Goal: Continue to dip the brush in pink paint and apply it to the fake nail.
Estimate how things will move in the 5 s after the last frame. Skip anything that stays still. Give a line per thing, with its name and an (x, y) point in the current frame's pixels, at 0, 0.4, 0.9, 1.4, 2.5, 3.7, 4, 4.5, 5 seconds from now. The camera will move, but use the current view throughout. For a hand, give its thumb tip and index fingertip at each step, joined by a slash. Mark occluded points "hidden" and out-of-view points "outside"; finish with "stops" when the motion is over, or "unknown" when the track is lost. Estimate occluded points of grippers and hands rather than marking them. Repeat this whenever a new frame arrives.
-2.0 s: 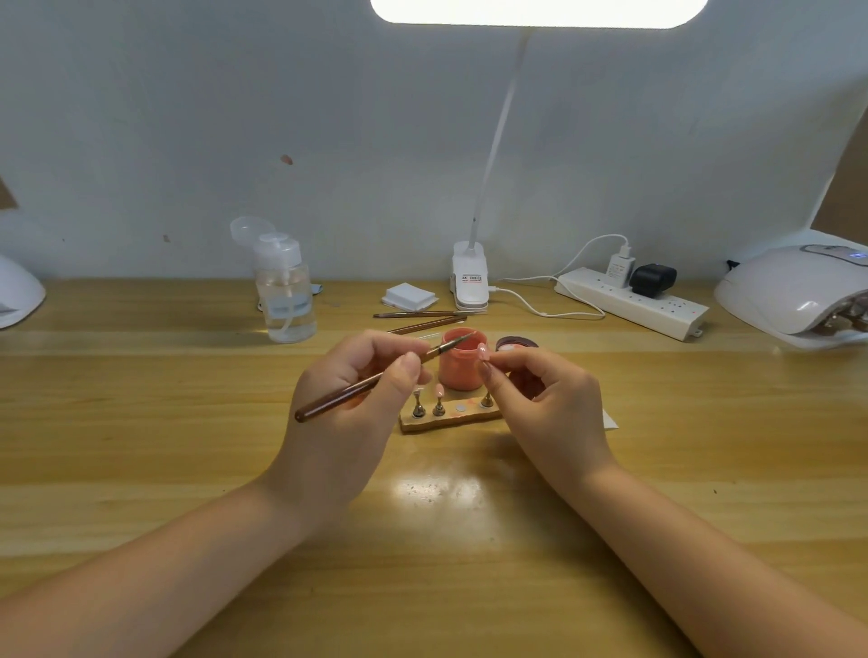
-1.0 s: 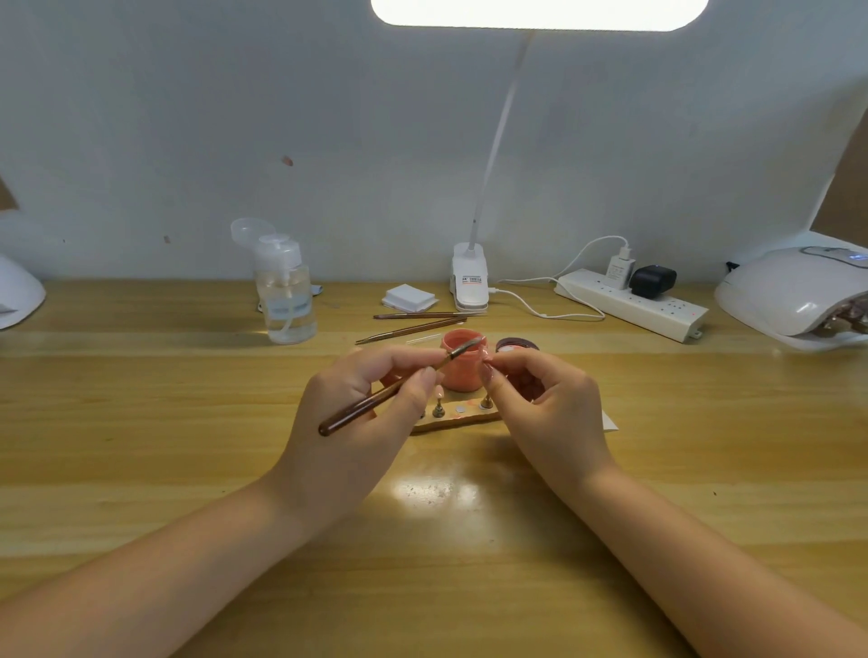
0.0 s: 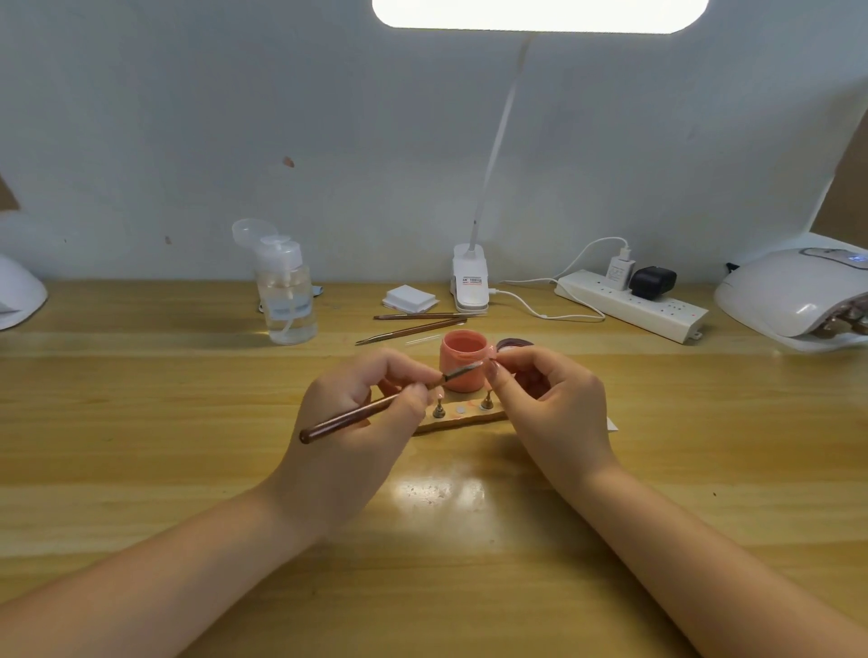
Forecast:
brown nail brush: (395, 399) (391, 402) (358, 376) (365, 378) (380, 387) (390, 398) (357, 382) (363, 384) (388, 388)
fake nail on metal stand: (491, 360) (490, 360) (484, 366) (457, 387) hidden (474, 389) stops
fake nail on metal stand: (439, 403) (439, 403) (439, 403) (439, 403) (465, 382) (493, 351) (456, 385) (454, 399) (461, 393)
left hand: (435, 385)/(450, 378) (431, 380)/(444, 380) (380, 355)/(397, 348) (387, 360)/(404, 349) (413, 367)/(422, 360) (423, 378)/(435, 375) (381, 361)/(401, 357) (387, 367)/(407, 362) (412, 373)/(425, 363)
right hand: (487, 368)/(486, 358) (484, 367)/(487, 357) (481, 378)/(474, 373) (457, 387)/(455, 387) (465, 381)/(464, 388) (496, 360)/(490, 350) (455, 393)/(454, 394) (444, 401)/(457, 416) (436, 397)/(440, 401)

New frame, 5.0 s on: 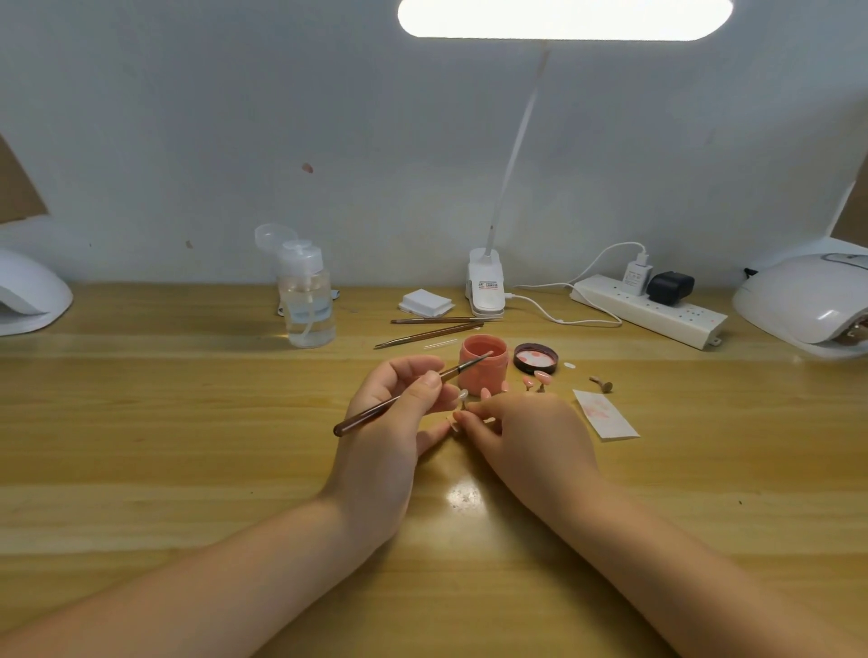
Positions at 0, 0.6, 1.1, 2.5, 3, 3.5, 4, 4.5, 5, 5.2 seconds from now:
brown nail brush: (412, 392) (389, 387) (447, 290) (382, 380) (395, 416) (410, 412) (371, 329) (473, 302) (437, 296) (404, 312)
fake nail on metal stand: (462, 403) (480, 412) (478, 402) (493, 383) (496, 379) (494, 378) (505, 376) stops
left hand: (435, 378)/(449, 368) (410, 372)/(426, 361) (457, 295)/(459, 314) (422, 358)/(434, 356) (430, 393)/(448, 392) (441, 396)/(454, 389) (414, 316)/(427, 324) (487, 318)/(480, 319) (453, 302)/(455, 313) (413, 316)/(427, 323)
right hand: (457, 402)/(461, 405) (479, 409)/(479, 417) (473, 417)/(471, 414) (485, 394)/(482, 392) (488, 386)/(486, 383) (487, 386)/(485, 380) (496, 378)/(494, 373) (495, 380)/(493, 379) stops

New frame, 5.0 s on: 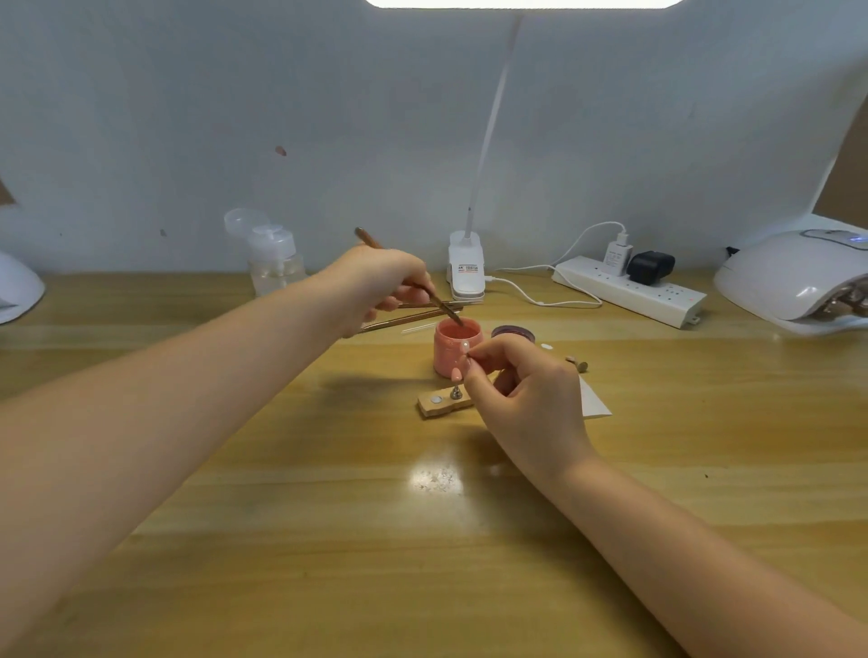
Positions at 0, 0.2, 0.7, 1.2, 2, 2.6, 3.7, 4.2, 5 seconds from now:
brown nail brush: (410, 278) (376, 295) (344, 350) (353, 401) (365, 384) (351, 397) (363, 391) (346, 387) (365, 398)
left hand: (427, 284)/(429, 295) (386, 299)/(399, 306) (379, 333)/(395, 330) (393, 376)/(409, 378) (401, 366)/(415, 356) (386, 371)/(408, 370) (396, 372)/(415, 366) (381, 362)/(402, 354) (390, 379)/(409, 369)

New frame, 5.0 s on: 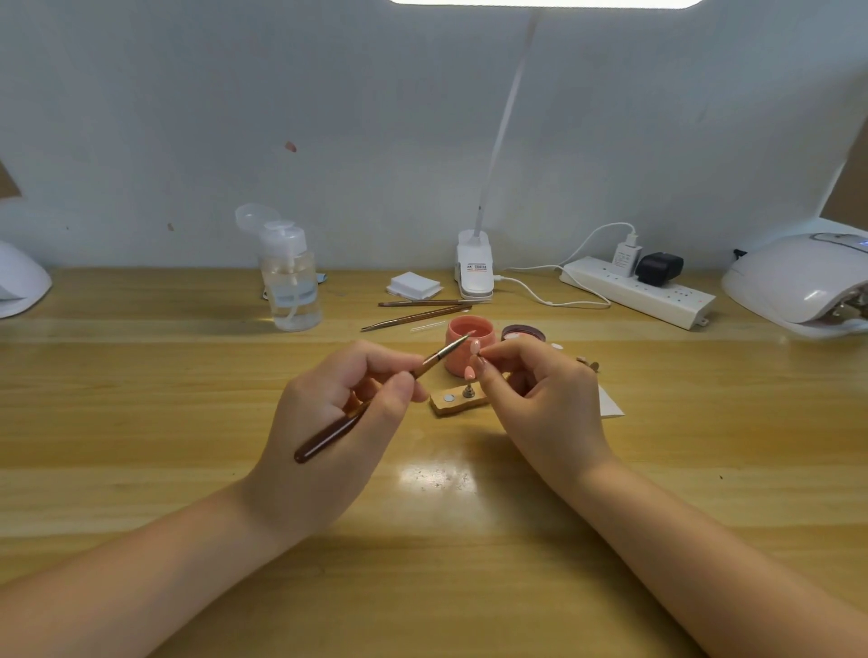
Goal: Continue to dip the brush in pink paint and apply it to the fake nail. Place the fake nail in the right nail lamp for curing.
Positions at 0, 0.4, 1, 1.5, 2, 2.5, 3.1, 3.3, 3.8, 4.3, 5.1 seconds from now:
brown nail brush: (385, 395) (383, 323) (440, 275) (351, 293) (389, 379) (380, 390) (351, 369) (354, 372) (350, 372) (344, 370) (511, 290)
fake nail on metal stand: hidden hidden hidden hidden hidden hidden hidden hidden (480, 379) (480, 379) (696, 305)
fake nail on metal stand: (469, 384) (469, 384) (469, 384) (469, 384) (469, 384) (469, 384) (469, 384) (469, 384) (469, 384) (469, 384) (672, 295)
fake nail on metal stand: (476, 353) (480, 349) (483, 348) (480, 350) (473, 351) (477, 350) (446, 364) (437, 382) (432, 387) (432, 387) (652, 285)
wooden nail holder strip: (480, 395) (480, 395) (480, 395) (480, 395) (480, 395) (480, 395) (480, 395) (480, 395) (480, 395) (480, 395) (691, 321)
left hand: (411, 377)/(428, 367) (406, 310)/(422, 313) (446, 276)/(459, 294) (369, 284)/(379, 292) (432, 355)/(432, 358) (422, 359)/(421, 372) (380, 341)/(382, 355) (384, 344)/(385, 357) (375, 345)/(379, 357) (369, 342)/(377, 354) (538, 265)/(548, 280)
right hand: (476, 363)/(472, 355) (480, 362)/(475, 359) (479, 361)/(475, 362) (479, 363)/(475, 361) (479, 361)/(476, 356) (480, 362)/(476, 354) (455, 376)/(453, 378) (444, 383)/(448, 385) (531, 371)/(561, 378) (504, 403)/(507, 370) (720, 343)/(738, 339)

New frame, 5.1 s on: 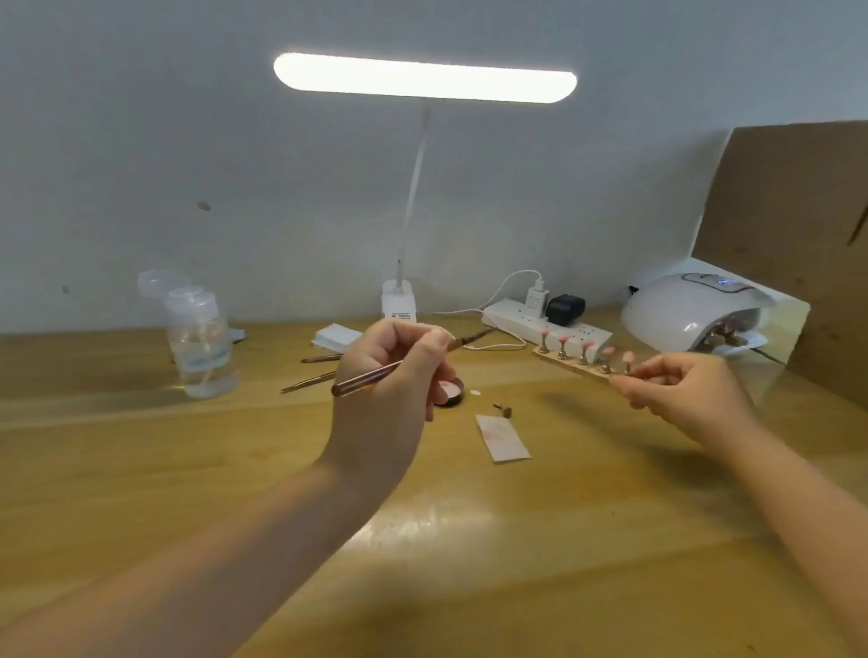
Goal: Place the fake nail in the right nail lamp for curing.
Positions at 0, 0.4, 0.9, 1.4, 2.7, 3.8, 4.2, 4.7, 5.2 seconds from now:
brown nail brush: (411, 361) (566, 367) (581, 378) (588, 384) (596, 382) (594, 383) (597, 383) (596, 383) (589, 382)
fake nail on metal stand: (585, 353) (641, 381) stops
fake nail on metal stand: (563, 347) (628, 370) stops
fake nail on metal stand: (544, 341) (613, 360) stops
wooden nail holder strip: (583, 366) (639, 390) stops
wooden holder with pink nails: (732, 338) (732, 338) (732, 338) (730, 333) (745, 337) (770, 347) (750, 343) (794, 319) (794, 319)
left hand: (435, 335)/(443, 351) (574, 356)/(584, 357) (590, 364)/(602, 366) (598, 367)/(609, 373) (604, 366)/(622, 370) (606, 367)/(617, 376) (608, 366)/(626, 373) (607, 368)/(624, 377) (600, 366)/(612, 375)
right hand: (608, 385)/(623, 379) (648, 417)/(669, 418) (762, 362)/(763, 367) (731, 341)/(751, 362) (742, 349)/(742, 341) (751, 377)/(788, 396) (715, 370)/(745, 390) (773, 372)/(759, 378) (688, 351)/(691, 340)

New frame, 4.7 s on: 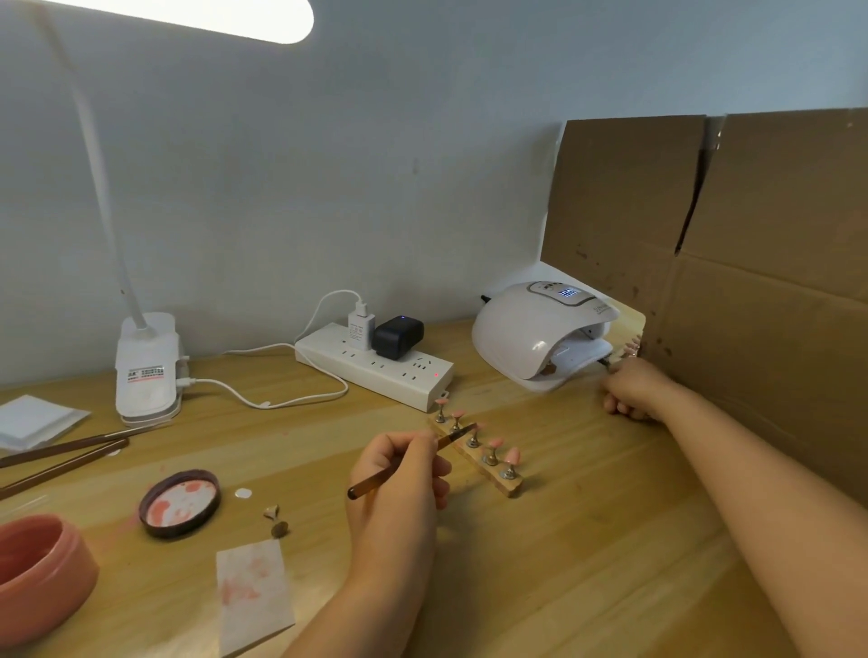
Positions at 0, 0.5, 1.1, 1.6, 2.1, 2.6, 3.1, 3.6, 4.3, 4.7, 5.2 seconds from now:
brown nail brush: (412, 459) (405, 456) (407, 456) (408, 456) (408, 456) (408, 458) (402, 453) (396, 453) (391, 454) (398, 458) (398, 457)
fake nail on metal stand: (475, 436) (475, 436) (475, 436) (475, 436) (475, 436) (475, 436) (475, 436) (466, 430) (610, 370) hidden hidden
fake nail on metal stand: (457, 422) (457, 422) (457, 422) (457, 422) (457, 422) (457, 422) (457, 422) (452, 416) (596, 363) hidden hidden
fake nail on metal stand: (441, 410) (441, 410) (441, 410) (441, 410) (441, 410) (441, 410) (441, 410) (436, 405) (583, 357) hidden hidden
wooden nail holder strip: (473, 450) (473, 450) (473, 450) (473, 450) (473, 450) (473, 450) (473, 450) (466, 446) (608, 382) (581, 361) (578, 356)
wooden holder with pink nails: (547, 366) (552, 368) (573, 363) (621, 386) (624, 359) (622, 353) hidden hidden hidden hidden hidden
left hand: (428, 431)/(444, 448) (421, 428)/(431, 444) (424, 430)/(439, 445) (424, 431)/(435, 444) (424, 430)/(437, 448) (424, 431)/(439, 446) (416, 428)/(428, 437) (412, 425)/(424, 433) (408, 426)/(418, 433) (409, 432)/(423, 440) (415, 429)/(427, 439)
right hand: (619, 386)/(608, 391) (537, 374)/(540, 359) (555, 367)/(565, 378) (606, 412)/(642, 439) (590, 376)/(620, 399) (608, 389)/(585, 375) (552, 450)/(546, 420) (480, 482)/(517, 483) (626, 404)/(637, 412) (571, 357)/(591, 386) (611, 302)/(612, 316)

